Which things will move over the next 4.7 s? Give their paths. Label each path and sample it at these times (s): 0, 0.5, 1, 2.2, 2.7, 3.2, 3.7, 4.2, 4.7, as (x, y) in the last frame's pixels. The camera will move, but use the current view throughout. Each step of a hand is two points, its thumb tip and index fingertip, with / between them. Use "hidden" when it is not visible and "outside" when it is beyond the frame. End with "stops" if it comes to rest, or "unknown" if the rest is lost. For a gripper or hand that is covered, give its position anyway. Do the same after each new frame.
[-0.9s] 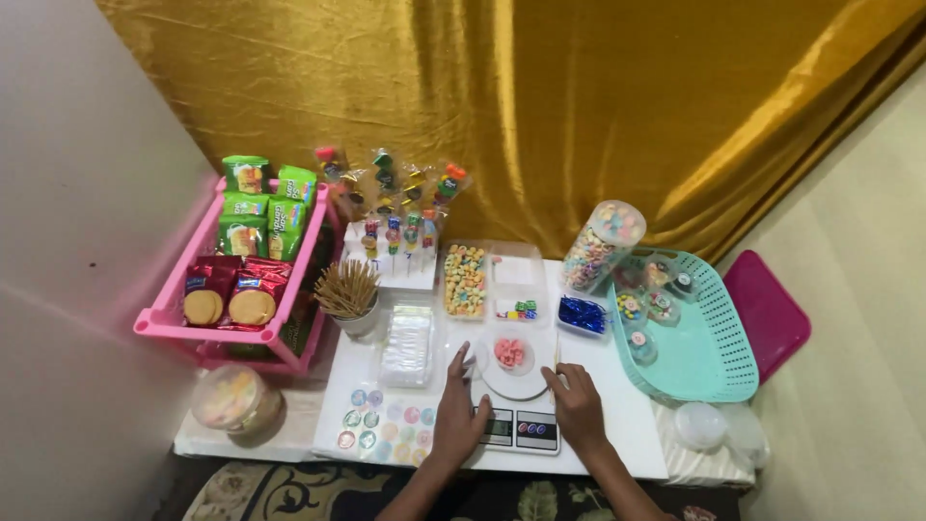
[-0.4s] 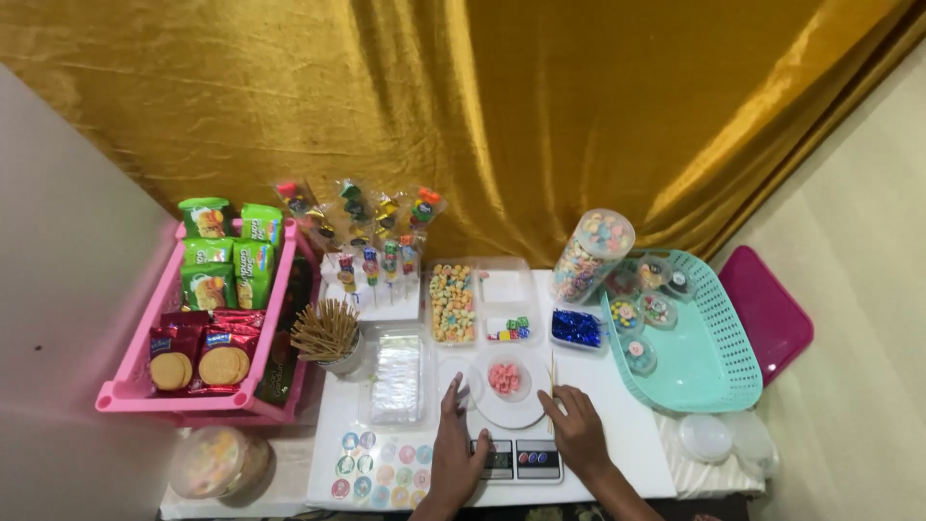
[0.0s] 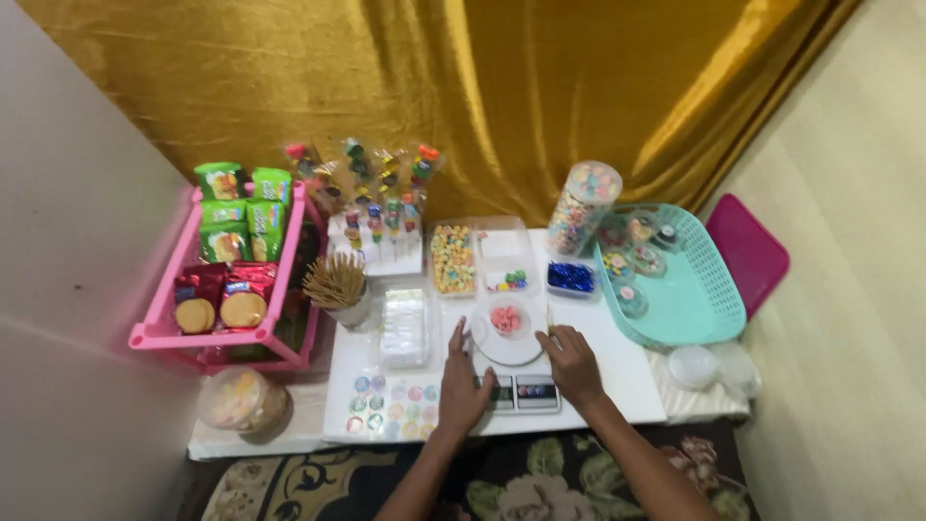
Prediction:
thin wooden tongs: (550, 323) (546, 328) (549, 329) (476, 261) (483, 260) (487, 263) (483, 269) (492, 267) (474, 260)
left hand: (492, 366)/(470, 334) (482, 379)/(455, 327) stops
right hand: (554, 342)/(538, 333) (542, 353)/(534, 345) (553, 349)/(541, 339) (472, 263)/(459, 256) (485, 255)/(476, 254) (490, 258)/(478, 258) (484, 265)/(474, 265) (499, 264)/(489, 265) (476, 256)/(466, 255)

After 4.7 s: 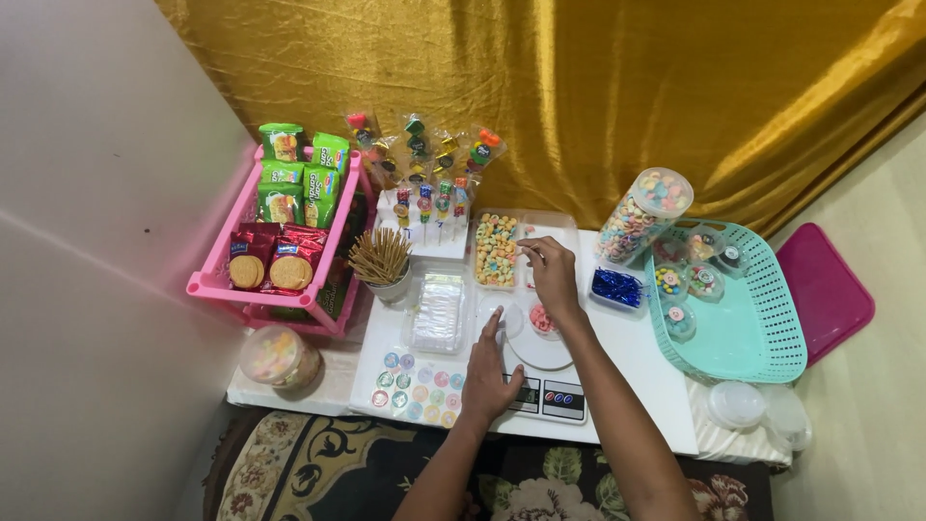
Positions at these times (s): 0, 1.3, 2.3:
thin wooden tongs: (524, 252) (566, 265) (534, 254)
right hand: (526, 247)/(516, 245) (587, 260)/(572, 258) (534, 250)/(524, 251)

